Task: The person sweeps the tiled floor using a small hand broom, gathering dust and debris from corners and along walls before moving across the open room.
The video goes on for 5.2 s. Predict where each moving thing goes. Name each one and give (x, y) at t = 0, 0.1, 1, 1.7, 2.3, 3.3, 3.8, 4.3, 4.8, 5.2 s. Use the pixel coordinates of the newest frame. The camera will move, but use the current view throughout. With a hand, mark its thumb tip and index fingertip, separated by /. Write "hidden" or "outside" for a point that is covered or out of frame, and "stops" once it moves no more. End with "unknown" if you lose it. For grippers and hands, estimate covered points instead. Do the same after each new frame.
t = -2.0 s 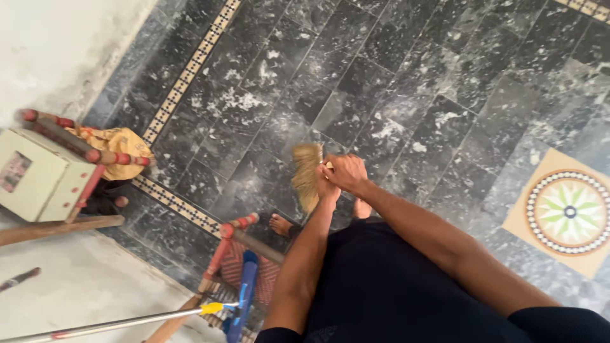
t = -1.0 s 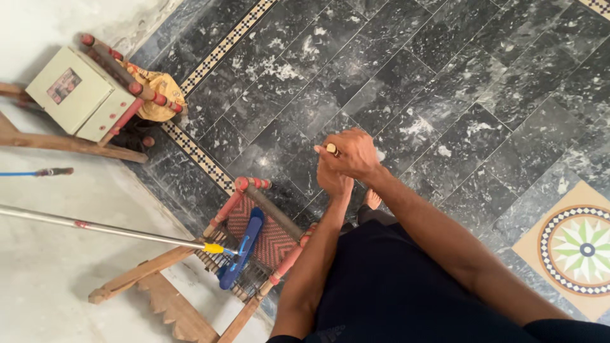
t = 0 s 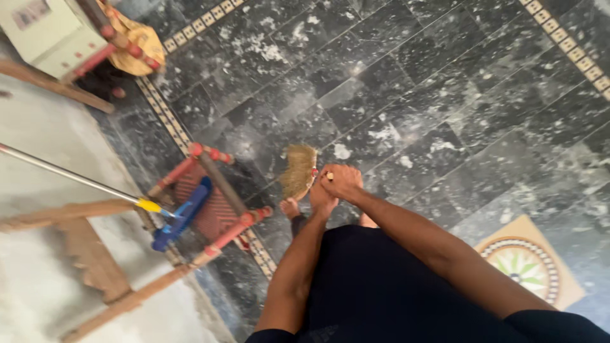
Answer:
straw broom with silver handle: (307, 171) (314, 172) (346, 229) (235, 327) (325, 259) (457, 227) (336, 208) (351, 205) (465, 226) (531, 269)
left hand: (339, 182)/(329, 171) (346, 185)/(338, 172) (302, 251)/(307, 240) (288, 308)/(271, 304) (367, 268)/(356, 254) (411, 223)/(416, 216) (372, 202)/(371, 192) (400, 210)/(390, 198) (500, 247)/(511, 240) (517, 259)/(524, 235)
right hand: (325, 179)/(323, 177) (331, 182)/(330, 179) (297, 274)/(300, 268) (270, 340)/(267, 332) (353, 273)/(352, 267) (411, 228)/(409, 219) (376, 208)/(376, 205) (394, 209)/(395, 204) (513, 232)/(513, 229) (562, 245)/(561, 241)

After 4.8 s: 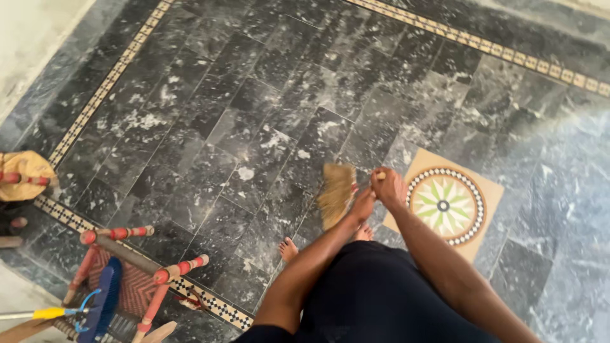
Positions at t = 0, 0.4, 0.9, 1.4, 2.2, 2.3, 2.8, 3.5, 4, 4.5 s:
straw broom with silver handle: (345, 189) (405, 198) (318, 171) (238, 171) (339, 154) (358, 151) (443, 131) (274, 100) (302, 90) (383, 59)
left hand: (379, 192)/(385, 183) (396, 195)/(394, 175) (343, 181)/(336, 171) (269, 158)/(269, 155) (375, 180)/(371, 154) (389, 179)/(388, 153) (391, 153)/(390, 150) (298, 94)/(303, 86) (335, 103)/(330, 92) (391, 94)/(391, 82)
right hand: (373, 174)/(375, 173) (405, 166)/(406, 164) (313, 169)/(315, 161) (256, 157)/(260, 155) (371, 151)/(374, 150) (387, 150)/(390, 148) (367, 118)/(375, 127) (297, 84)/(300, 84) (322, 87)/(324, 88) (386, 62)/(388, 60)

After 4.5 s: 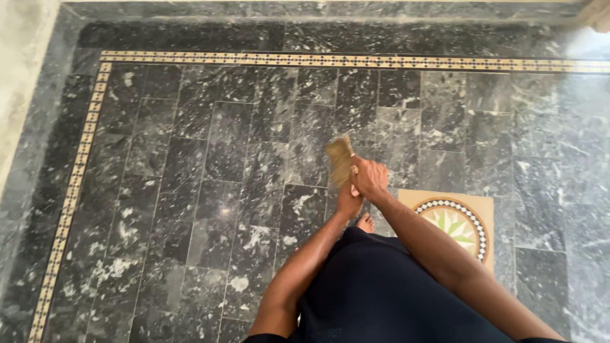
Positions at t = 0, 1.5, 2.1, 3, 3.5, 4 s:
straw broom with silver handle: (344, 159) (246, 178) (344, 116) (284, 107) (217, 142) (265, 119)
left hand: (365, 189)/(359, 174) (288, 163)/(288, 155) (374, 127)/(362, 110) (301, 111)/(296, 113) (250, 113)/(236, 115) (292, 101)/(286, 99)
right hand: (351, 169)/(352, 164) (280, 160)/(284, 161) (353, 97)/(359, 100) (272, 101)/(285, 99) (235, 111)/(237, 108) (275, 90)/(278, 93)

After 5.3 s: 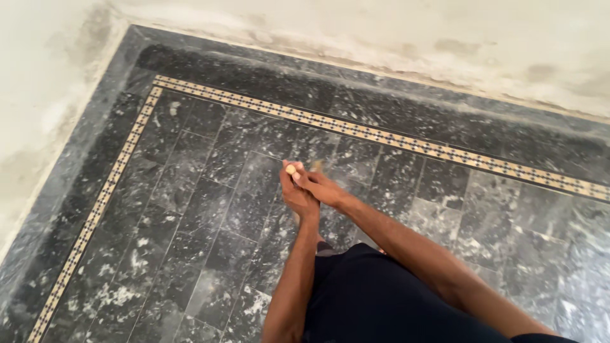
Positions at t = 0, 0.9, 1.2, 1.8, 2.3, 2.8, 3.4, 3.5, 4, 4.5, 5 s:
straw broom with silver handle: (313, 169) (302, 181) (365, 202) (431, 154) (280, 135) (272, 138) (379, 136) (402, 172) (462, 137) (345, 113) (321, 95)
left hand: (301, 168)/(289, 161) (328, 163)/(322, 160) (369, 149)/(371, 152) (361, 151)/(364, 144) (301, 129)/(303, 125) (319, 132)/(315, 132) (405, 127)/(403, 134) (403, 126)/(410, 132) (374, 116)/(382, 117) (332, 75)/(329, 77) (360, 93)/(349, 92)
right hand: (296, 178)/(293, 179) (322, 153)/(315, 161) (357, 147)/(357, 150) (347, 139)/(355, 129) (283, 130)/(284, 115) (309, 139)/(309, 141) (396, 127)/(406, 125) (401, 127)/(411, 126) (368, 114)/(387, 108) (321, 76)/(325, 78) (347, 89)/(344, 97)

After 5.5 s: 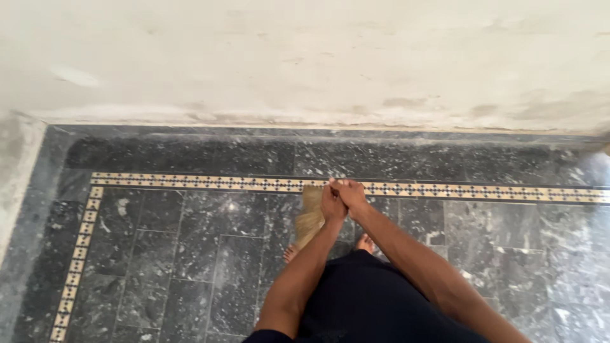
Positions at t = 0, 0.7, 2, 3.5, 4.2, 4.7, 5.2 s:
straw broom with silver handle: (313, 210) (403, 196) (245, 160) (301, 113) (241, 98) (273, 128) (337, 165)
left hand: (342, 185)/(339, 188) (307, 189)/(313, 187) (293, 151)/(287, 149) (294, 79)/(283, 88) (291, 92)/(274, 85) (318, 132)/(315, 123) (363, 180)/(370, 168)
right hand: (332, 181)/(334, 187) (297, 191)/(306, 188) (290, 137)/(285, 147) (283, 82)/(289, 80) (277, 73)/(279, 75) (308, 117)/(312, 118) (355, 168)/(362, 170)

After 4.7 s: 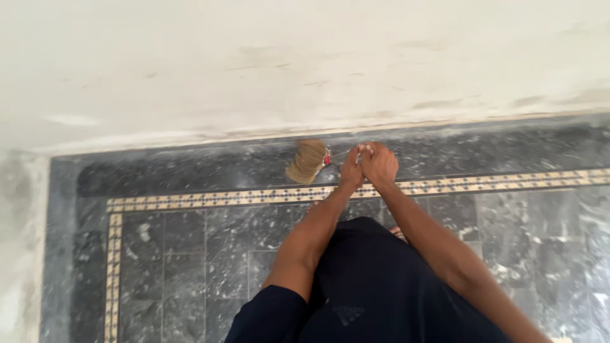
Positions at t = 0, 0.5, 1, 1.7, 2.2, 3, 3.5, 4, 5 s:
straw broom with silver handle: (320, 160) (402, 193) (455, 192) (259, 174) (347, 170) (486, 237) (339, 265) (361, 258) (587, 264)
left hand: (367, 154)/(359, 144) (431, 203)/(434, 187) (410, 188)/(397, 172) (309, 161)/(291, 154) (372, 189)/(370, 169) (430, 243)/(413, 221) (381, 242)/(358, 231) (415, 240)/(404, 231) (496, 245)/(502, 246)
right hand: (364, 148)/(365, 146) (434, 201)/(438, 200) (381, 178)/(389, 177) (289, 162)/(292, 158) (370, 179)/(371, 175) (419, 221)/(421, 216) (360, 246)/(359, 238) (396, 236)/(397, 231) (500, 253)/(494, 241)

